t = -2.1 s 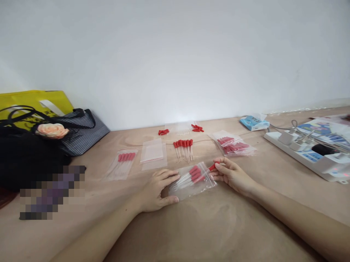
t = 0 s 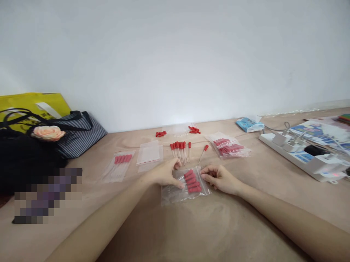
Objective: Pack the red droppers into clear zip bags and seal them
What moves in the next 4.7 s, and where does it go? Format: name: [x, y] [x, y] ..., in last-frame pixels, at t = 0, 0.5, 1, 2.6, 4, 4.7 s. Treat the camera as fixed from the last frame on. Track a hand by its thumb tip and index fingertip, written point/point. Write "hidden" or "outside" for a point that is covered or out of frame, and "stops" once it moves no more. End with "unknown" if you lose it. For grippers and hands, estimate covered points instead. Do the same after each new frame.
clear zip bag: [185, 186] [178, 188] hidden [116, 166] stops
clear zip bag: [149, 153] [149, 153] [149, 153] [166, 180] [171, 183] [170, 183]
red bulb dropper: [203, 153] [203, 153] [203, 153] [201, 154] [183, 174] [177, 181]
left hand: [184, 189]/[181, 170] [184, 190]/[176, 177] unknown
right hand: [200, 177]/[200, 179] [201, 176]/[201, 180] [201, 179]/[201, 179] [199, 147]/[198, 147] [191, 169]/[193, 166] [185, 180]/[186, 178]

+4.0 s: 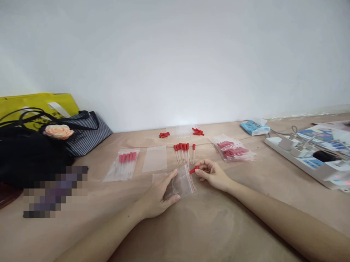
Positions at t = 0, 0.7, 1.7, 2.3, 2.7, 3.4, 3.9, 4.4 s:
clear zip bag: [174, 184] [174, 184] [175, 185] [178, 185] [179, 183] [179, 183] [182, 188] [181, 188]
red bulb dropper: [187, 175] [181, 182] [182, 181] [183, 183] [184, 178] [178, 181] [184, 186] [185, 185]
left hand: [177, 196]/[177, 171] [176, 194]/[179, 171] [172, 195]/[177, 179] [171, 186]/[176, 183] [171, 185]/[176, 181] [170, 183]/[172, 185] [173, 195]/[178, 179] [173, 194]/[178, 180]
right hand: [195, 171]/[197, 168] [188, 181]/[189, 180] [187, 184]/[186, 181] [192, 191]/[190, 180] [192, 180]/[192, 176] [194, 183]/[190, 175] [200, 177]/[196, 175] [172, 160]/[171, 153]

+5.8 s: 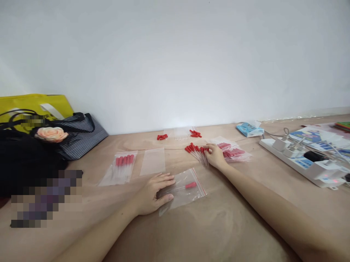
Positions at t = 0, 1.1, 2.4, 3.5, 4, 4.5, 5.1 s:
red bulb dropper: [207, 156] [211, 164] [186, 182] [183, 184] stops
red bulb dropper: hidden [208, 156] [208, 156] [210, 154] [211, 161] [194, 173] [184, 180]
left hand: [172, 197]/[177, 182] [170, 198]/[173, 176] [171, 201]/[176, 179] stops
right hand: [206, 151]/[202, 148] [219, 151]/[219, 156] [194, 186]/[194, 182] [204, 146]/[204, 145] [214, 155]/[216, 153] [201, 170]/[205, 167] [194, 175]/[191, 177]

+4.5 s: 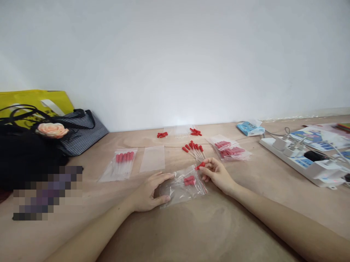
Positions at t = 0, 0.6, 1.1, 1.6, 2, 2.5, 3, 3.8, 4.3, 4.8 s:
red bulb dropper: [193, 171] [183, 177] [179, 178] [180, 177] [180, 177] [180, 177] [180, 177] hidden hidden hidden
red bulb dropper: [203, 153] [203, 153] [203, 153] [204, 154] [202, 148] [212, 164] [206, 172] [185, 188] [186, 183] [186, 183]
red bulb dropper: [200, 153] [200, 153] [200, 153] [200, 153] [200, 153] [200, 153] [200, 153] [200, 153] [204, 152] [208, 151]
right hand: [200, 167]/[204, 165] [193, 173]/[190, 174] [193, 187]/[186, 179] [196, 149]/[199, 146] [195, 146]/[197, 141] [212, 156]/[214, 150] [214, 158]/[211, 158] [195, 184]/[198, 191] [202, 150]/[202, 147] [206, 148]/[206, 150]

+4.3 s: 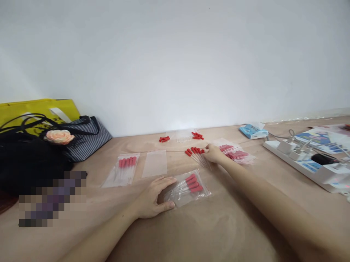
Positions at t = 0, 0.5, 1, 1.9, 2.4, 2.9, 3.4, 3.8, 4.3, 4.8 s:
red bulb dropper: [206, 156] [210, 155] [214, 168] [195, 184] [194, 185] [191, 185] [190, 187] [190, 189] [191, 190] [192, 192]
right hand: [204, 154]/[205, 150] [209, 151]/[209, 154] [216, 161]/[219, 157] [202, 182]/[204, 182] [200, 193]/[202, 183] [200, 186]/[198, 182] [200, 187]/[196, 189] [203, 185]/[203, 189] [202, 184]/[204, 182] [204, 183]/[206, 173]

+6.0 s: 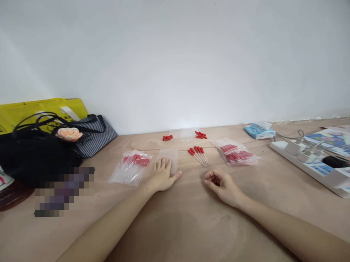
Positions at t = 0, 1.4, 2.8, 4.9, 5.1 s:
clear zip bag: [167, 162] [184, 183] stops
red bulb dropper: [205, 156] [208, 161] [195, 176] [185, 182] [185, 182]
red bulb dropper: [202, 156] [202, 156] [202, 156] [215, 155] [211, 161]
left hand: [181, 174]/[171, 160] [172, 189]/[179, 179] [173, 191]/[177, 176] [170, 189]/[168, 187] [171, 189]/[170, 184]
right hand: [206, 182]/[206, 180] [207, 155]/[205, 147] [200, 179]/[197, 174] [216, 152]/[218, 142] [213, 156]/[217, 150]

